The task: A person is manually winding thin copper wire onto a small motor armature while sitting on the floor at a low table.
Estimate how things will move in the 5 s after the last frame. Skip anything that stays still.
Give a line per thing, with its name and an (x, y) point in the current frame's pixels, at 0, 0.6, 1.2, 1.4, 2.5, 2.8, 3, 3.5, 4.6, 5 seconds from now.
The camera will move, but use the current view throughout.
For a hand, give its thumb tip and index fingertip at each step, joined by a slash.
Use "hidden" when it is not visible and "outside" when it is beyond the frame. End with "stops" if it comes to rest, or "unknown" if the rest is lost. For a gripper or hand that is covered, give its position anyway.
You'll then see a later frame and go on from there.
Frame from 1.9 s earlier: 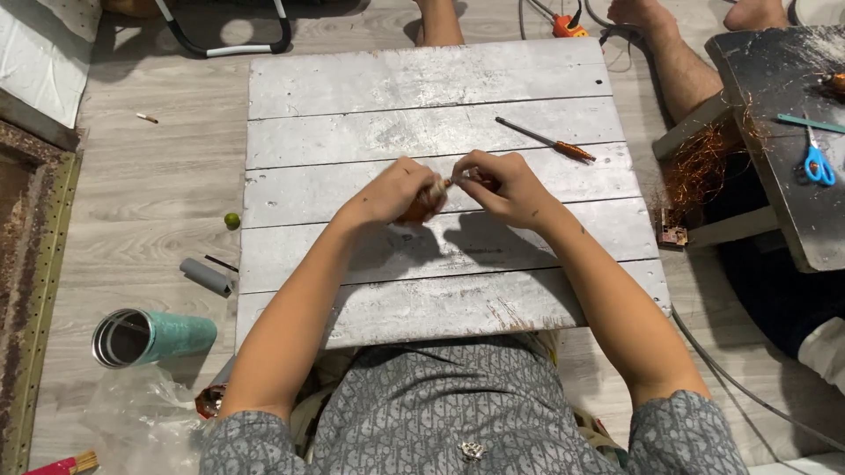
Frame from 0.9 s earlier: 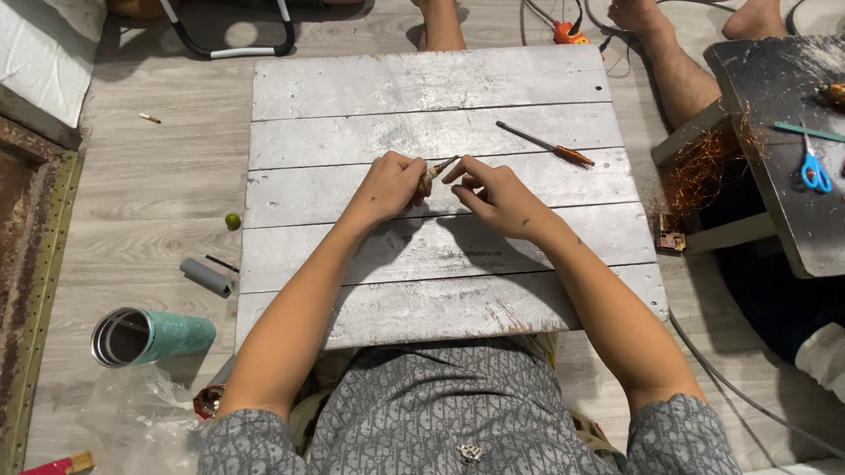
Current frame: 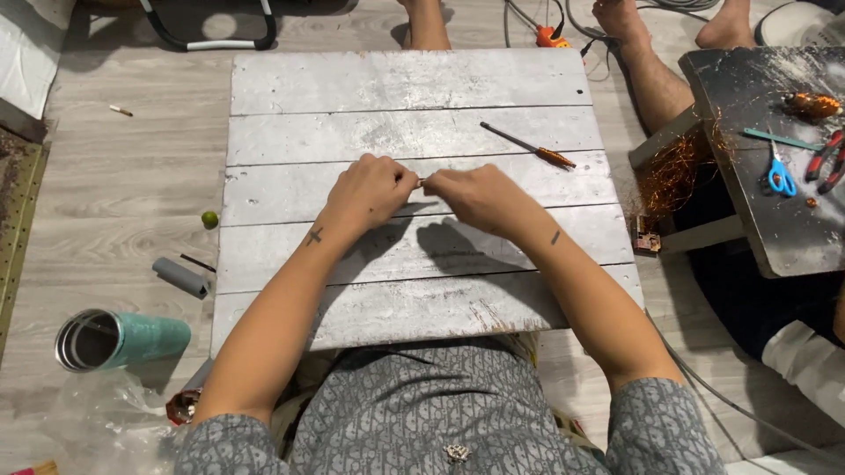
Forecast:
small motor armature wound with copper wire: (413, 183) (408, 185) (405, 181) (405, 178) (397, 169) (410, 189) (426, 217) (400, 176) (412, 212) (420, 199)
left hand: (406, 179)/(392, 209) (408, 171)/(396, 208) (398, 174)/(388, 202) (399, 168)/(393, 202) (392, 163)/(387, 197) (411, 177)/(409, 212) (427, 205)/(414, 238) (401, 162)/(401, 201) (422, 196)/(409, 230) (418, 187)/(403, 220)
right hand: (439, 182)/(426, 186) (437, 183)/(426, 187) (432, 194)/(429, 199) (431, 191)/(426, 194) (447, 194)/(428, 197) (455, 182)/(436, 182) (456, 171)/(445, 182) (436, 187)/(431, 194) (440, 186)/(440, 193) (443, 196)/(436, 196)

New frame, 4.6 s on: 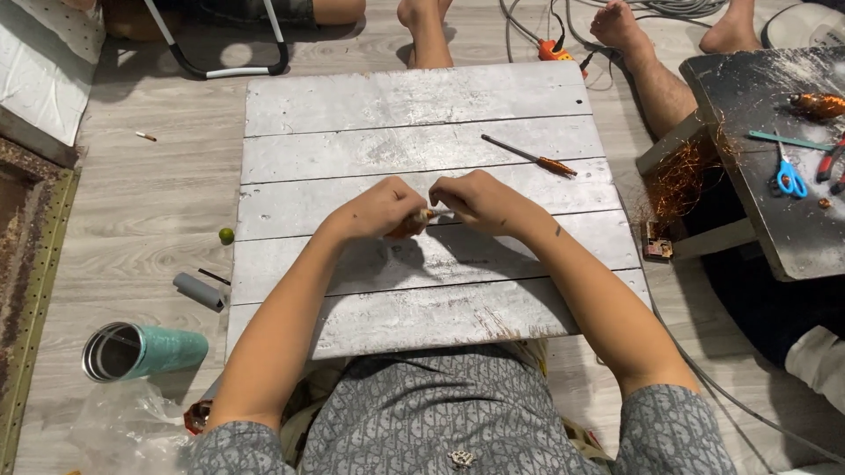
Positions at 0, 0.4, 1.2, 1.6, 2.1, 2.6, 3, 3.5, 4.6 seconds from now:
small motor armature wound with copper wire: (415, 220) (422, 208) (425, 209) (413, 192) (429, 223) (419, 190) (415, 189) (399, 191) (423, 224)
left hand: (424, 205)/(412, 239) (420, 196)/(406, 229) (417, 202)/(402, 233) (407, 181)/(399, 216) (427, 212)/(409, 241) (412, 184)/(400, 217) (411, 179)/(401, 213) (408, 168)/(406, 204) (432, 211)/(419, 240)
right hand: (442, 195)/(442, 202) (445, 205)/(439, 205) (452, 203)/(434, 200) (443, 204)/(427, 205) (451, 197)/(437, 198) (445, 202)/(440, 204) (436, 201)/(440, 225) (441, 184)/(432, 207) (455, 188)/(431, 187)

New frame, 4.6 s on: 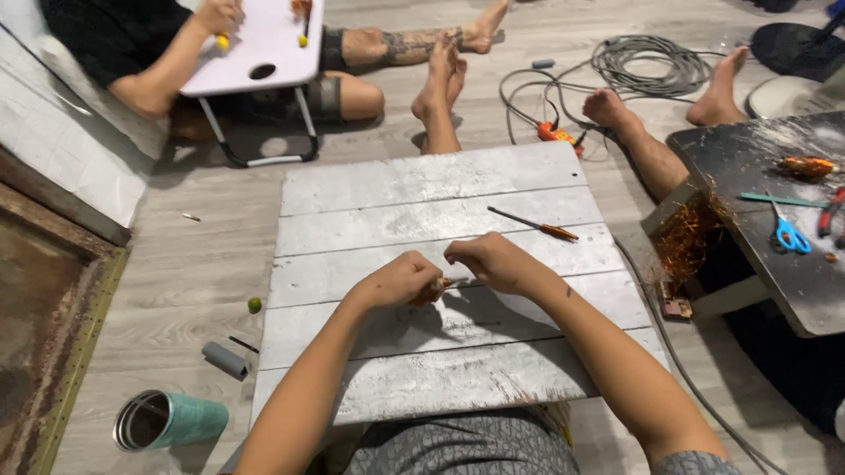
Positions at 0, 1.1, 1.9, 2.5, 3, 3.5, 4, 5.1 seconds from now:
small motor armature wound with copper wire: (433, 288) (435, 280) (426, 259) (437, 274) (418, 254) (413, 260) (445, 296) (420, 264)
left hand: (441, 276)/(429, 303) (432, 272)/(417, 300) (424, 252)/(420, 283) (430, 269)/(418, 298) (415, 248)/(409, 278) (416, 247)/(419, 278) (449, 288)/(429, 316) (424, 245)/(431, 273)
right hand: (461, 253)/(439, 253) (457, 252)/(447, 259) (448, 254)/(444, 265) (453, 257)/(450, 264) (447, 261)/(446, 267) (448, 254)/(440, 260) (462, 254)/(457, 264) (467, 252)/(442, 250)

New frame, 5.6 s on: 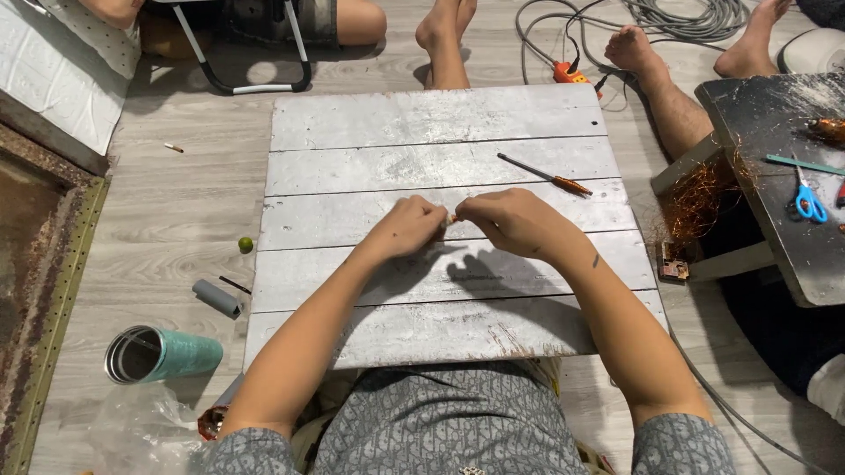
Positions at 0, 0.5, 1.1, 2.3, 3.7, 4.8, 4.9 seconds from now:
small motor armature wound with copper wire: (442, 222) (429, 236) (419, 204) (437, 229) (425, 202) stops
left hand: (449, 208)/(429, 243) (441, 226)/(427, 253) (422, 191)/(421, 224) (437, 224)/(417, 255) (422, 191)/(417, 226) (425, 193)/(416, 227) (429, 194)/(422, 227)

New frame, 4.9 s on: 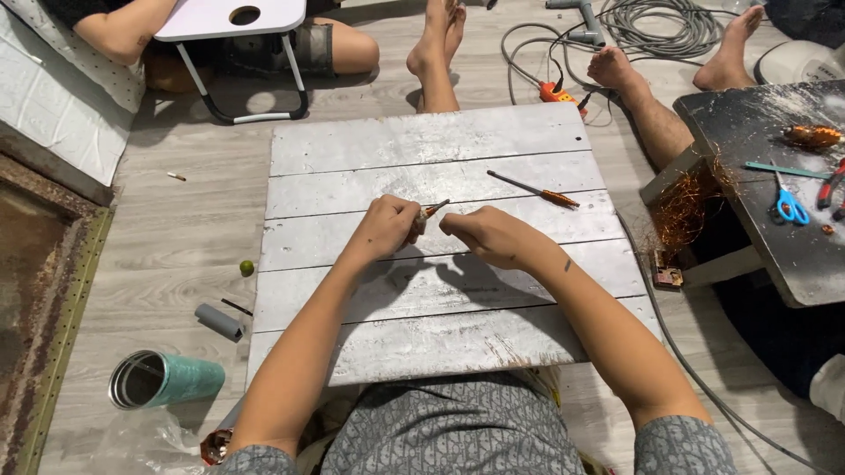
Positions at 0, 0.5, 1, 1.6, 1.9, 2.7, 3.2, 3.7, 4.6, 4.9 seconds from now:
small motor armature wound with copper wire: (420, 216) (438, 248) (418, 214) (440, 242) (412, 204) (400, 198) (384, 200) (446, 256) (418, 235) (432, 264)
left hand: (421, 208)/(415, 241) (439, 242)/(418, 270) (416, 203)/(417, 236) (441, 239)/(423, 246) (407, 198)/(396, 221) (396, 189)/(397, 219) (381, 170)/(397, 198) (450, 253)/(433, 273) (425, 216)/(417, 247) (440, 253)/(426, 280)
right hand: (460, 226)/(435, 223) (464, 220)/(457, 224) (453, 220)/(439, 222) (473, 220)/(453, 223) (458, 238)/(440, 238) (443, 241)/(432, 241) (462, 215)/(460, 231) (474, 196)/(470, 206) (460, 222)/(450, 226) (455, 227)/(443, 228)

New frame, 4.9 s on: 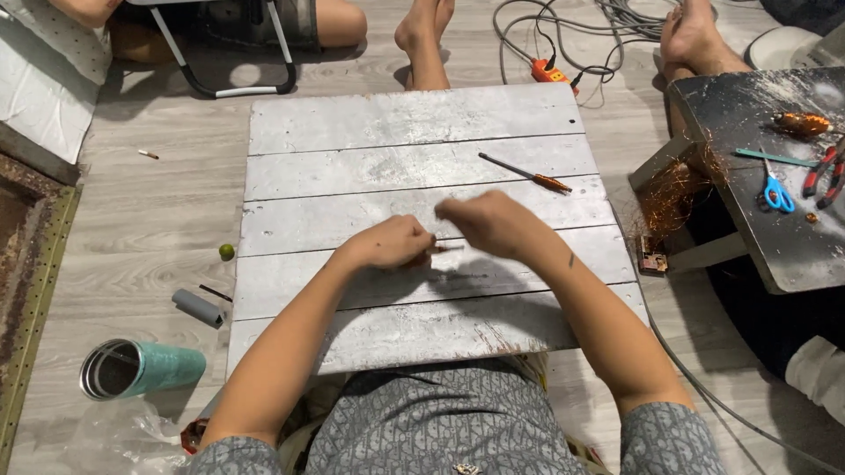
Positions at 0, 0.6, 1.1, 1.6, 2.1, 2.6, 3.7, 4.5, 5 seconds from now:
small motor armature wound with copper wire: (425, 251) (421, 258) (399, 210) (427, 240) (425, 248) (428, 228) (412, 246) stops
left hand: (432, 240)/(418, 267) (435, 246)/(416, 271) (404, 198)/(402, 230) (430, 231)/(415, 262) (434, 236)/(421, 268) (433, 214)/(423, 248) (424, 235)/(408, 259) (427, 221)/(405, 253) (426, 231)/(409, 260)
right hand: (449, 212)/(437, 214) (448, 209)/(437, 220) (449, 224)/(419, 213) (457, 227)/(447, 234) (471, 245)/(456, 248) (466, 261)/(462, 269) (446, 201)/(437, 206) (434, 217)/(426, 223) (439, 206)/(427, 211)

